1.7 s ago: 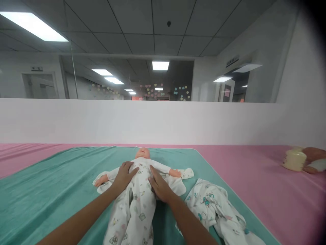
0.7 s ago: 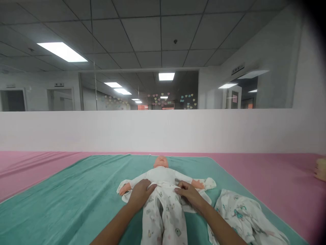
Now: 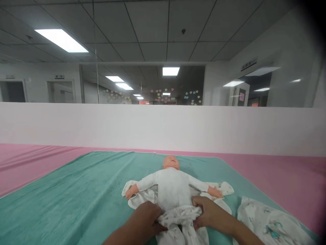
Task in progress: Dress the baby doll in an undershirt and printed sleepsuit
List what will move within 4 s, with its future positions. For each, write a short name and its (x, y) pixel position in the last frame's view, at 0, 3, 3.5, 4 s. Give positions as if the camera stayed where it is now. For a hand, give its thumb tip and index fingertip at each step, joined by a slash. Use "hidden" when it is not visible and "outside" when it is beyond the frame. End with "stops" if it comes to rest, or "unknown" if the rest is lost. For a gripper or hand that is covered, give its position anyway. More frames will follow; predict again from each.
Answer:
white baby pants with gray-green print: (179, 223) hidden hidden outside

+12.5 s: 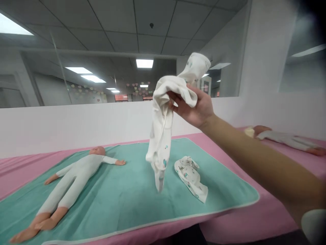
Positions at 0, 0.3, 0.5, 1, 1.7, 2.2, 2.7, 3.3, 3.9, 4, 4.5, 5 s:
white baby shirt with teal print: (164, 122) (159, 179) (160, 188) (157, 188) (153, 163) (151, 165) (141, 171) (149, 163) (148, 159) (148, 160) (153, 161) (153, 164)
right hand: (189, 84)/(180, 86) (166, 131)/(162, 131) (161, 152)/(159, 156) (163, 179)/(165, 177) (172, 151)/(170, 151) (171, 148)/(173, 148) (158, 149)/(159, 151) (161, 149)/(162, 148) (169, 159)/(169, 159) (171, 156)/(170, 156) (179, 149)/(182, 152) (171, 155)/(170, 151)

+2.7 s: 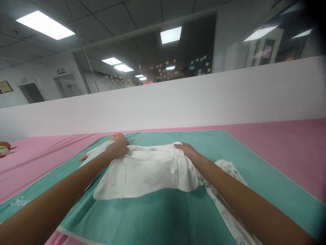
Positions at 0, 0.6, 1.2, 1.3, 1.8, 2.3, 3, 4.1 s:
white baby shirt with teal print: (150, 171) (165, 164) (166, 156) (167, 157) (173, 161) (173, 165) (172, 164) (167, 169)
left hand: (126, 151)/(129, 148) (152, 147)/(153, 143) (166, 167)/(168, 169) (166, 170)/(167, 172) (168, 173)/(166, 177) (149, 157)/(150, 157) (136, 155)/(137, 153) (128, 155)/(130, 151)
right hand: (175, 145)/(176, 148) (182, 143)/(184, 141) (191, 162)/(192, 161) (194, 158)/(194, 157) (208, 149)/(213, 154) (195, 157)/(193, 149) (177, 180)/(178, 183) (163, 159)/(167, 154)

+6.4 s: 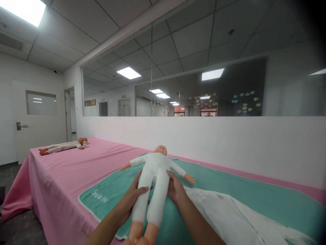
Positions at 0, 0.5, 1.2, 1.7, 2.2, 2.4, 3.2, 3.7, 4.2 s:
baby doll with white cloth body: (155, 170) (223, 214) (227, 215) (230, 219) (230, 219) (228, 217) (246, 225) (243, 228) (231, 225)
white baby shirt with teal print: (234, 219) (234, 219) (186, 217) (193, 220) (196, 220) (197, 221) (206, 222) (209, 220) (205, 216)
left hand: (151, 186)/(146, 172) (228, 227)/(211, 205) (188, 189)/(185, 186) (183, 188)/(181, 185) (191, 196)/(193, 190) (190, 194)/(192, 188) (193, 187)/(192, 190) (208, 207)/(209, 209) (199, 194)/(194, 193)
right hand: (168, 171)/(164, 169) (245, 207)/(227, 203) (255, 215)/(245, 213) outside (224, 209)/(217, 194) (193, 196)/(191, 187) (200, 190)/(202, 189) (209, 202)/(210, 198) (200, 195)/(201, 192)

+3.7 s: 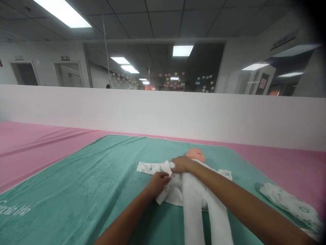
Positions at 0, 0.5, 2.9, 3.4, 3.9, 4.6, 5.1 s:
baby doll with white cloth body: (197, 184) (189, 184) (195, 184) (193, 183) (192, 183) (180, 176) (176, 176)
white baby shirt with teal print: (172, 184) (169, 182) (180, 179) (182, 188) (180, 185) (203, 190) (208, 185)
left hand: (171, 177)/(172, 179) (163, 168)/(159, 167) (190, 173)/(186, 183) (180, 169)/(179, 168) (210, 161)/(209, 158) (207, 165)/(210, 163) (200, 165)/(203, 165)
right hand: (172, 172)/(173, 168) (164, 168)/(166, 164) unknown

